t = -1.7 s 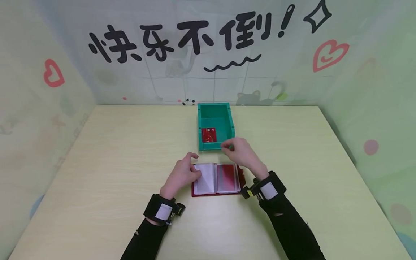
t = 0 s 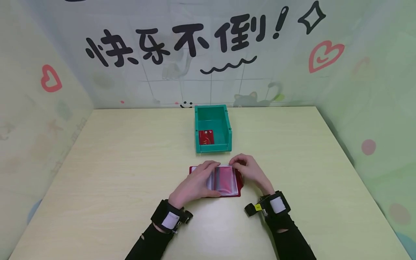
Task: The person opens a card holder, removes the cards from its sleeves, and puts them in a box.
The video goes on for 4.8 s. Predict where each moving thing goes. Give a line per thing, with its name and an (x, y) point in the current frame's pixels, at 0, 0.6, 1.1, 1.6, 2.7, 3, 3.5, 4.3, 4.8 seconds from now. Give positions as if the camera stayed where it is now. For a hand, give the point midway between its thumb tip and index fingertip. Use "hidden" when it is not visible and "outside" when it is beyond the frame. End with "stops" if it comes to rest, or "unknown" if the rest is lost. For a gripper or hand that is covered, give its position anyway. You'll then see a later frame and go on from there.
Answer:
red VIP card: (224, 179) (223, 178) (211, 176) (206, 180) (222, 175) (220, 154) (211, 132) (206, 137) (206, 137)
left hand: (218, 177) (220, 180) (206, 162) (196, 176) (195, 177) (195, 175) (194, 172) (194, 170) (212, 174)
right hand: (228, 162) (225, 163) (211, 170) (210, 172) (224, 169) (221, 150) (210, 131) (208, 137) (222, 158)

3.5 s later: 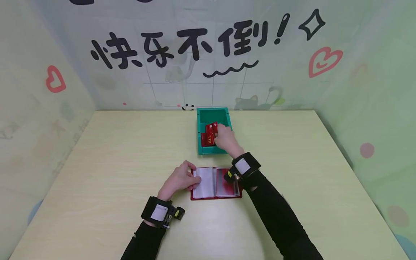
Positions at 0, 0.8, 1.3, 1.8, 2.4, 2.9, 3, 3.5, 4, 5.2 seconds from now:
red VIP card: hidden hidden (226, 183) (226, 182) (226, 181) (224, 180) (223, 179) (210, 179) (208, 182) (223, 177)
left hand: (196, 173) (196, 172) (214, 176) (220, 180) (218, 178) (217, 175) (216, 173) (206, 172) (198, 178) (197, 180)
right hand: (212, 134) (209, 139) (223, 160) (228, 166) (230, 167) (226, 166) (223, 168) (212, 174) (212, 175) (225, 170)

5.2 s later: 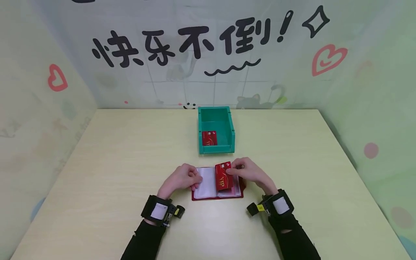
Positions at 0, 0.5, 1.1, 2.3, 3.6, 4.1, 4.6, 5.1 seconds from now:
red VIP card: (224, 176) (222, 140) (211, 134) (209, 139) stops
red VIP card: hidden (227, 182) (227, 182) (227, 182) (227, 181) (221, 179) (213, 180) (209, 183)
left hand: (198, 179) (198, 179) (198, 179) (204, 172) (218, 174) (212, 169) (204, 174) (200, 178)
right hand: (226, 169) (222, 135) (213, 127) (215, 148) (228, 161) (221, 169) (214, 174) (213, 172)

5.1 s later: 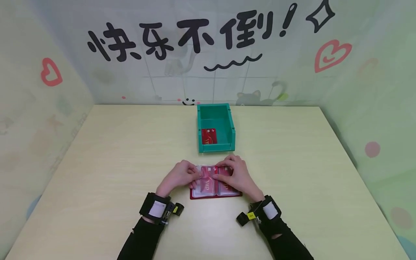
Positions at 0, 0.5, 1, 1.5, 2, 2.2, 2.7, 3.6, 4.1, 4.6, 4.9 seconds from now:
red VIP card: (208, 181) (210, 180) (215, 180) (229, 155) (215, 134) (213, 132) (210, 135) stops
left hand: (199, 175) (199, 175) (198, 175) (198, 175) (198, 176) (199, 175) (198, 176) (199, 176) (206, 170) (213, 174) (212, 172)
right hand: (212, 170) (215, 169) (218, 170) (226, 144) (213, 123) (211, 120) (207, 126) (209, 132) (221, 169) (222, 172) (220, 172)

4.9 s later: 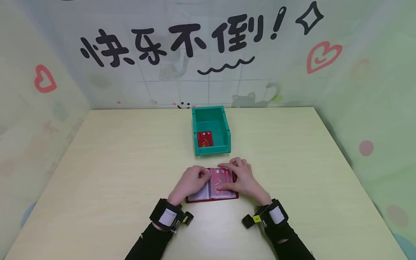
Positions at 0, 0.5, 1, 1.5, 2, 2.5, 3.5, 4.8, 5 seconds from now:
red VIP card: (220, 182) (219, 182) (218, 182) (213, 182) (200, 179) (202, 154) (208, 137) (202, 141) (202, 141)
left hand: (207, 175) (207, 175) (205, 175) (206, 178) (197, 168) (201, 142) (207, 131) (198, 132) (203, 137)

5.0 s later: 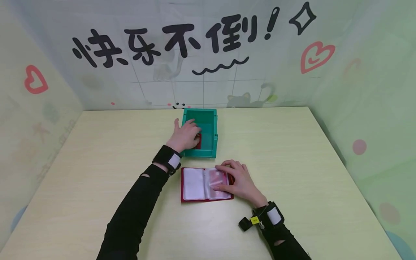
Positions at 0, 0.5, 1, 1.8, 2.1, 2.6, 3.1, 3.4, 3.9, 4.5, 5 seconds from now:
red VIP card: hidden hidden hidden (218, 184) (216, 183) (215, 184) (215, 183) (215, 183) (214, 183) (201, 182) (192, 155)
left hand: (198, 137) (199, 141) (204, 159) (203, 177) (203, 176) (202, 177) (202, 177) (202, 178) (204, 180) (192, 177) (186, 146)

